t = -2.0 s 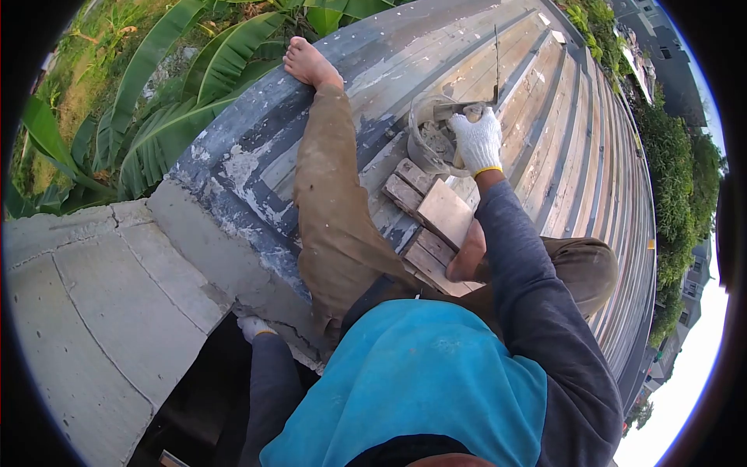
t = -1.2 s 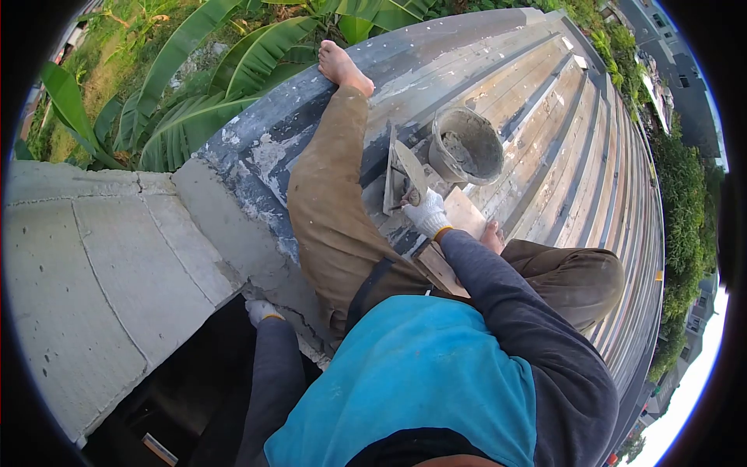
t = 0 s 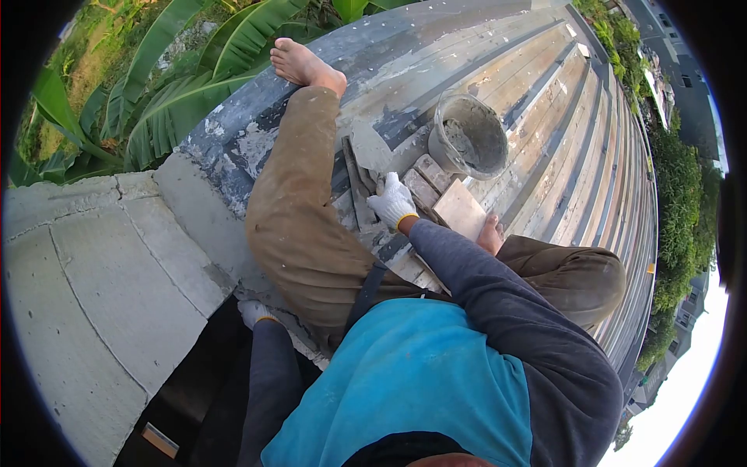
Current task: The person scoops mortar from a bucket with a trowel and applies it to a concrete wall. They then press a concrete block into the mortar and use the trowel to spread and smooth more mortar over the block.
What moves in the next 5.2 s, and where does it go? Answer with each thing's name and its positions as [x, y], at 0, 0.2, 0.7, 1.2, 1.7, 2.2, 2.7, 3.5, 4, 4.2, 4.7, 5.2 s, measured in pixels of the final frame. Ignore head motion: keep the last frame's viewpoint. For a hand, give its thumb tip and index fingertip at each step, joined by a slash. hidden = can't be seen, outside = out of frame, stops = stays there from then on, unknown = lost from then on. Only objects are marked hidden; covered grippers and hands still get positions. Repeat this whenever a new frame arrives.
pointed mason's trowel with wooden handle: [373, 156] [404, 138] [416, 144] [410, 149] [400, 132] [473, 152] [468, 137] [487, 138] [277, 110] [187, 207] [50, 332] hidden
left hand: [307, 54]/[286, 44] [314, 55]/[282, 44] [301, 51]/[285, 43] [313, 55]/[287, 45] [304, 63]/[279, 58] [305, 53]/[288, 44] [302, 49]/[297, 45] [289, 47]/[286, 44] [227, 316]/[239, 325] [184, 368]/[188, 353] [117, 455]/[89, 404] [117, 447]/[92, 402]
right hand: [372, 195]/[388, 181] [387, 171]/[398, 165] [407, 139]/[394, 147] [413, 147]/[398, 148] [417, 145]/[394, 144] [484, 167]/[486, 160] [494, 144]/[490, 137] [504, 158]/[509, 147] [315, 161]/[322, 136] [260, 253]/[245, 228] [98, 344]/[81, 310] [47, 300]/[33, 285]

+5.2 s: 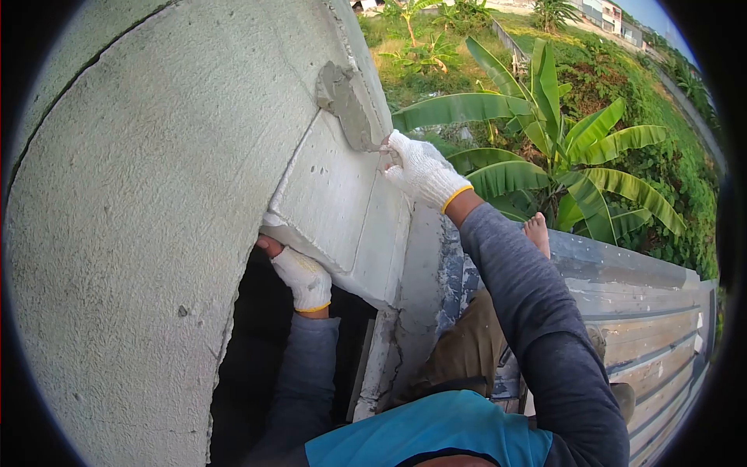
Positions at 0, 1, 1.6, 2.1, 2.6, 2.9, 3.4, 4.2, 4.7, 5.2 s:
pointed mason's trowel with wooden handle: [360, 119] [370, 110] [330, 234] [316, 181] [309, 188] [338, 192] [370, 133] [406, 197] [392, 200] [396, 186]
right hand: [389, 166]/[388, 147] [396, 160]/[394, 146] [392, 257]/[382, 240] [378, 224]/[366, 204] [368, 228]/[359, 209] [393, 241]/[393, 223] [398, 176]/[401, 161] [417, 235]/[421, 229] [405, 243]/[418, 232] [402, 220]/[418, 213]

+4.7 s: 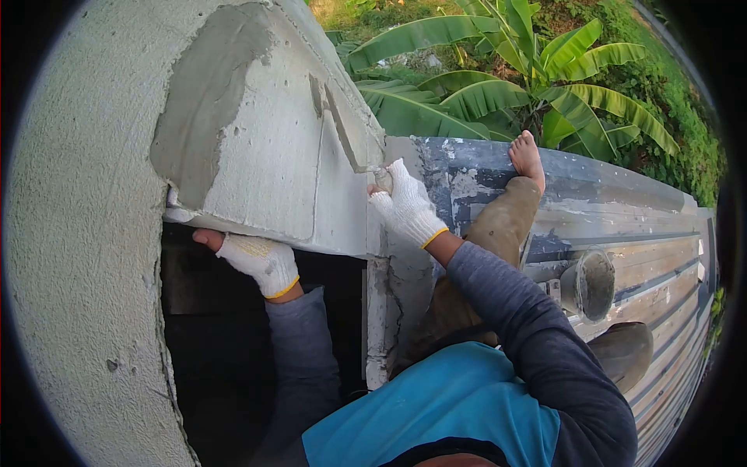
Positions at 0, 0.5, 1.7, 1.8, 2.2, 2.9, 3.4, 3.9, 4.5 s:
pointed mason's trowel with wooden handle: [350, 140] [352, 124] [606, 172] [563, 135] [379, 166] [554, 103] [700, 238] [700, 276] [694, 269]
left hand: [191, 236]/[205, 189] [191, 237]/[203, 195] [333, 230]/[282, 228] [335, 230]/[284, 225] [336, 231]/[282, 226] [360, 284]/[297, 283] [451, 179]/[433, 170] [452, 160]/[428, 157] [471, 147]/[466, 140]
right hand: [375, 187]/[388, 171] [367, 161]/[384, 149] [593, 227]/[597, 213] [542, 200]/[548, 182] [389, 218]/[400, 203] [542, 155]/[549, 154] [679, 286]/[682, 277] [671, 322]/[677, 312] [667, 311]/[671, 305]

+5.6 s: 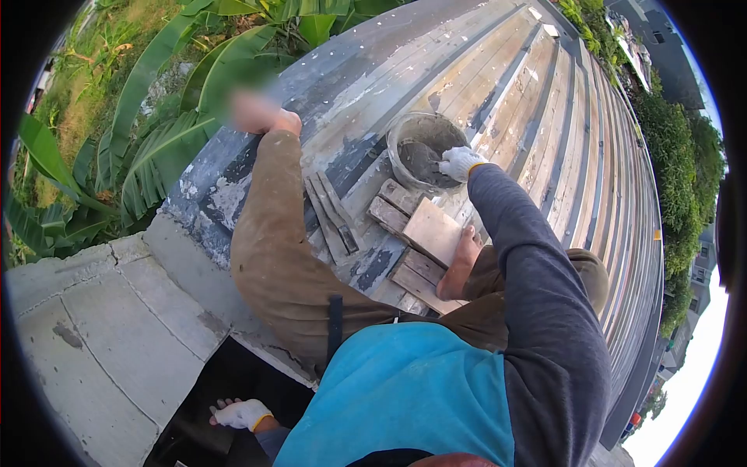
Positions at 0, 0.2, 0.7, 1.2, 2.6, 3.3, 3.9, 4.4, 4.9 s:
pointed mason's trowel with wooden handle: [425, 161] [424, 162] [424, 123] [116, 292] [109, 338] [153, 340] [140, 377] [87, 324] [136, 361]
left hand: [225, 332]/[227, 324] [241, 101]/[244, 102] [149, 219]/[143, 216] [161, 446]/[136, 412] unknown
right hand: [443, 163]/[447, 159] [442, 167]/[447, 164] [453, 146]/[463, 145] [167, 313]/[163, 293] [153, 342]/[134, 331] [201, 345]/[188, 332] [186, 373]/[165, 365] [131, 337]/[118, 319] [178, 357]/[163, 350]

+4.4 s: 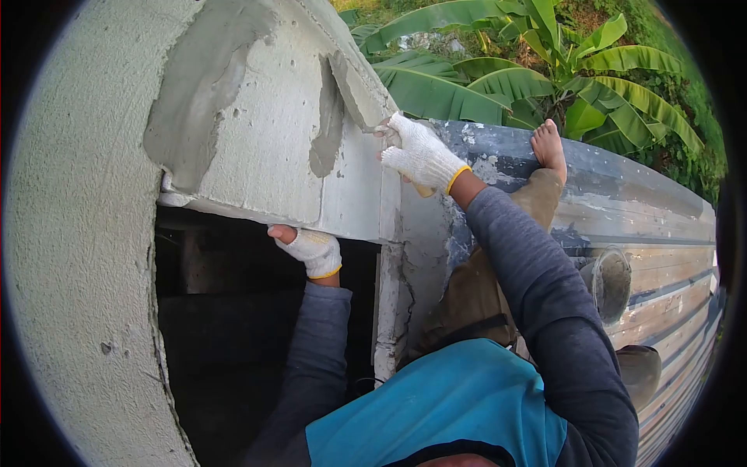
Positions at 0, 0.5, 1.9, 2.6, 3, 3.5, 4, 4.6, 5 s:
pointed mason's trowel with wooden handle: [360, 98] [356, 169] [654, 273] [603, 293] [610, 295] [611, 303] [630, 271] [433, 114] [394, 125]
left hand: [267, 234]/[267, 190] [265, 233]/[270, 190] [557, 139]/[557, 132] [564, 125]/[553, 117] [248, 229]/[263, 188] [535, 116]/[527, 113] [557, 131]/[556, 135] [259, 234]/[265, 195] [262, 236]/[267, 199]
right hand: [388, 154]/[388, 132] [402, 212]/[399, 194] [665, 300]/[671, 297] [616, 310]/[619, 304] [621, 317]/[626, 313] [620, 328]/[623, 329] [629, 297]/[636, 293] [449, 160]/[457, 150] [408, 166]/[413, 154]

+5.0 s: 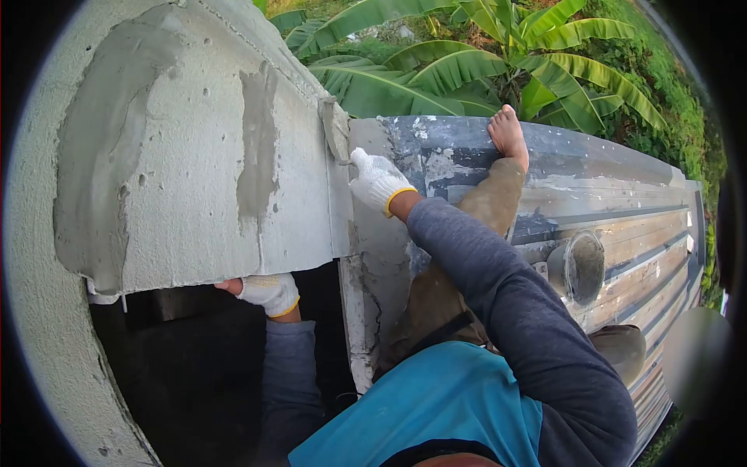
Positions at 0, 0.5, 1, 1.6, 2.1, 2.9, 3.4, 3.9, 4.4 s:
pointed mason's trowel with wooden handle: [336, 133] [336, 120] [346, 137] [349, 128] [325, 116] [337, 199] [615, 220] [577, 275] [580, 275]
right hand: [356, 177]/[360, 162] [352, 154]/[358, 138] [358, 167]/[365, 154] [360, 159]/[368, 147] [346, 160]/[347, 143] [372, 241]/[375, 220] [635, 251]/[640, 245] [591, 292]/[594, 287] [592, 297]/[595, 292]

